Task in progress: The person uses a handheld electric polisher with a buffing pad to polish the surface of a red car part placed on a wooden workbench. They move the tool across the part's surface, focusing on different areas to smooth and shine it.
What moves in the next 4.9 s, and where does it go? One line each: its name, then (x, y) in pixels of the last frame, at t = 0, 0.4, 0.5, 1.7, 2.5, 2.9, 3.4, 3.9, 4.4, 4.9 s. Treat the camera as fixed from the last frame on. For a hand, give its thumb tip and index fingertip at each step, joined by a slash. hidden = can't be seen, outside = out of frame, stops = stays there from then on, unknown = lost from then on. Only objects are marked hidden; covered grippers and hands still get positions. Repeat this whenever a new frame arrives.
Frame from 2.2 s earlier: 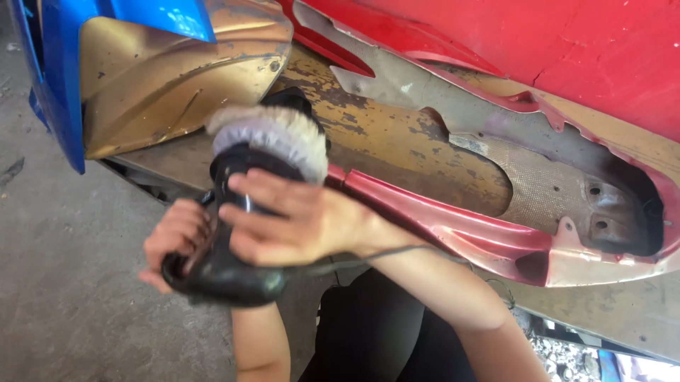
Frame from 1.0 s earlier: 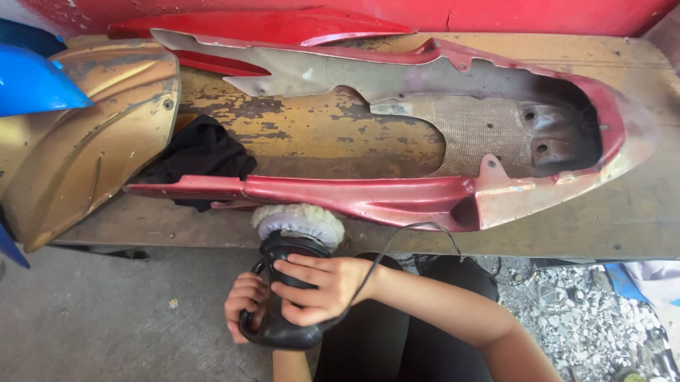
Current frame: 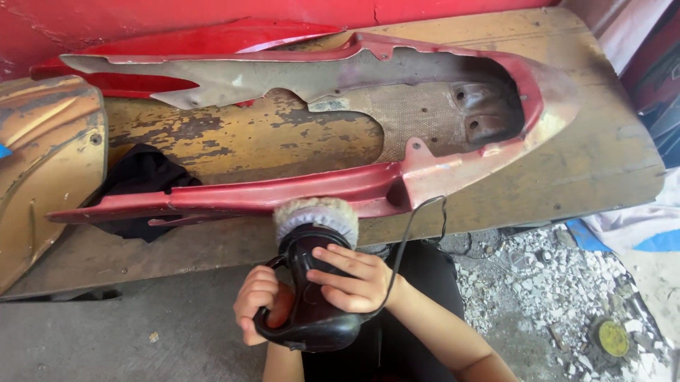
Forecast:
black electric polisher with wool pad: (313, 274) (348, 255) (370, 258) (539, 166) (549, 139) (555, 154) (537, 150) (545, 148) (542, 153) (568, 154)
long metallic red U-shaped fairing: (363, 127) (363, 127) (363, 127) (363, 127) (363, 127) (363, 127) (388, 121) (381, 124) stops
left hand: (247, 321)/(275, 305) (279, 285)/(300, 277) (307, 284)/(327, 275) (524, 134)/(501, 149) (549, 98)/(529, 110) (555, 114)/(532, 124) (449, 137)/(428, 145) (425, 148)/(409, 149) (502, 139)/(485, 106) (597, 109)/(573, 120)
right hand: (326, 283)/(331, 286) (364, 259)/(369, 256) (388, 263)/(394, 259) (519, 189)/(555, 143) (536, 151)/(569, 115) (541, 169)/(573, 128) (541, 155)/(572, 133) (555, 151)/(587, 125) (550, 155)/(579, 132) (554, 164)/(587, 148)

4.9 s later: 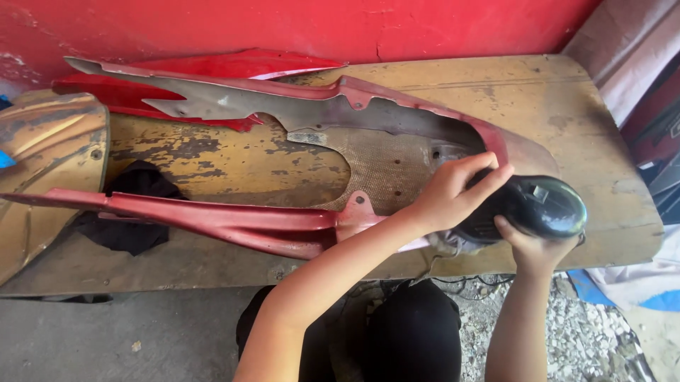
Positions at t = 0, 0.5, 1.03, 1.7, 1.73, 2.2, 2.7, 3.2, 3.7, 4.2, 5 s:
black electric polisher with wool pad: (503, 212) (521, 212) (548, 189) (573, 170) (574, 169) (553, 173) (545, 184) (562, 157) (538, 126) (521, 164) (414, 159)
left hand: (509, 176)/(494, 182) (533, 179)/(519, 188) (559, 155)/(545, 164) (598, 128)/(574, 138) (599, 130)/(576, 139) (584, 128)/(584, 112) (580, 146)/(573, 137) (578, 111)/(565, 112) (533, 74)/(528, 82) (515, 124)/(505, 129) (371, 161)/(363, 134)
right hand: (500, 218)/(535, 203) (522, 216)/(566, 195) (543, 197)/(582, 177) (570, 175)/(608, 153) (571, 178)/(610, 155) unknown

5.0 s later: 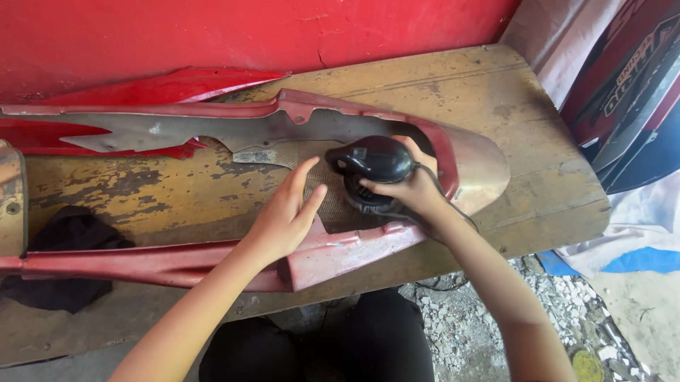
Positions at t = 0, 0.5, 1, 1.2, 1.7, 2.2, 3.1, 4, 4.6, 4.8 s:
black electric polisher with wool pad: (372, 175) (355, 164) (343, 149) (327, 165) (326, 178) (338, 178) (352, 186) (306, 132) (327, 162) (351, 177)
left hand: (323, 186)/(314, 155) (307, 232)/(299, 193) (251, 245)/(264, 195) (226, 247)/(253, 183) (251, 208)/(268, 161) (311, 166)/(301, 141) (321, 169)/(315, 175) (279, 97)/(289, 106) (306, 125)/(308, 140) (331, 143)/(329, 158)
right hand: (364, 185)/(384, 142) (343, 170)/(365, 129) (336, 150)/(361, 118) (322, 172)/(338, 132) (324, 188)/(334, 147) (331, 191)/(345, 153) (348, 203)/(357, 157) (299, 140)/(312, 100) (321, 175)/(328, 136) (348, 189)/(355, 153)

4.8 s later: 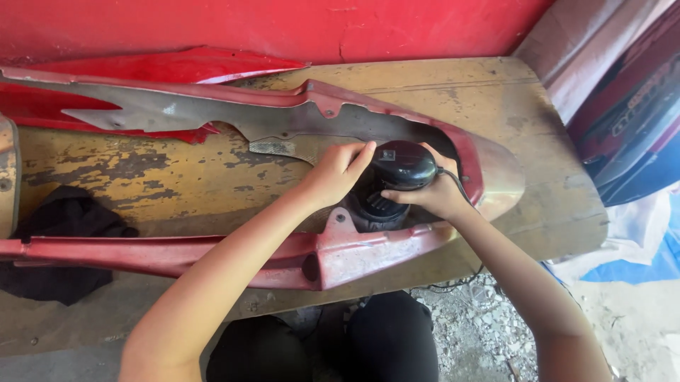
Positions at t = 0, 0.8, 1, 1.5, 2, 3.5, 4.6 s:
black electric polisher with wool pad: (391, 183) (458, 275) (494, 281) (511, 284) (520, 280) (554, 200) (580, 187)
left hand: (374, 146)/(367, 161) (494, 264)/(476, 260) (518, 287)/(502, 263) (506, 289)/(511, 260) (515, 280)/(518, 253) (507, 275)/(505, 224) (597, 136)/(576, 150)
right hand: (387, 195)/(396, 158) (421, 286)/(465, 244) (457, 292)/(509, 255) (476, 297)/(531, 269) (486, 295)/(543, 265) (557, 204)/(586, 188) (570, 194)/(618, 165)

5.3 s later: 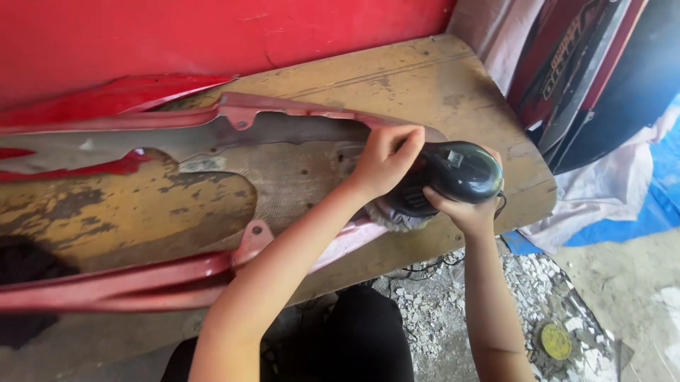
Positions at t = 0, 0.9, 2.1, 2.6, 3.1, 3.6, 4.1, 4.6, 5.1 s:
black electric polisher with wool pad: (433, 180) (359, 244) (300, 245) (276, 258) (238, 294) (211, 309) (222, 325) (232, 305) (249, 304)
left hand: (421, 130)/(412, 147) (324, 203)/(336, 215) (248, 205)/(260, 224) (220, 223)/(238, 239) (166, 289)/(193, 296) (126, 311)/(170, 306) (174, 348)/(193, 345) (191, 333)/(204, 328) (223, 334)/(229, 330)
right hand: (427, 189)/(468, 151) (355, 250)/(375, 204) (287, 240)/(337, 206) (265, 257)/(312, 215) (230, 303)/(253, 249) (205, 346)/(229, 262) (237, 350)/(267, 286) (260, 300)/(305, 271) (283, 305)/(321, 275)

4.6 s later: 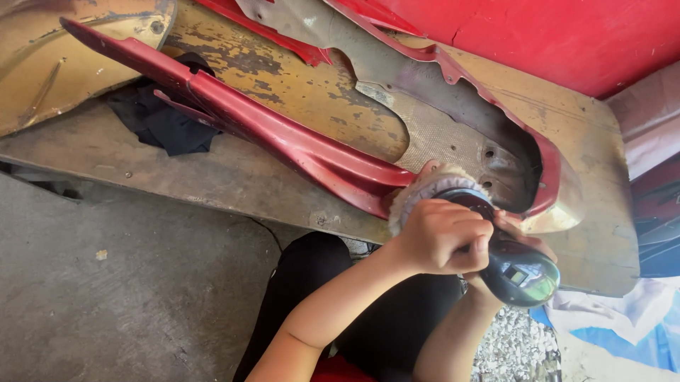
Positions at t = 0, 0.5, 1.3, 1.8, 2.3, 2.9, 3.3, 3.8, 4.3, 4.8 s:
black electric polisher with wool pad: (473, 233) (473, 241) (508, 235) (515, 258) (523, 246) (503, 237) (484, 221) (434, 215) (407, 204) (386, 206)
left hand: (487, 236)/(476, 237) (494, 251)/(484, 251) (535, 241)/(523, 242) (540, 268)/(528, 266) (525, 243)/(512, 246) (493, 233)/(480, 239) (464, 209)/(449, 220) (394, 203)/(388, 218) (349, 183)/(360, 202) (317, 182)/(338, 196)
right hand: (475, 243)/(526, 242) (486, 258)/(527, 253) (513, 252)/(566, 239) (506, 279)/(559, 270) (497, 267)/(558, 245) (482, 273)/(545, 237) (466, 231)/(525, 218) (407, 241)/(465, 205) (390, 223)/(428, 184) (375, 215)/(401, 186)

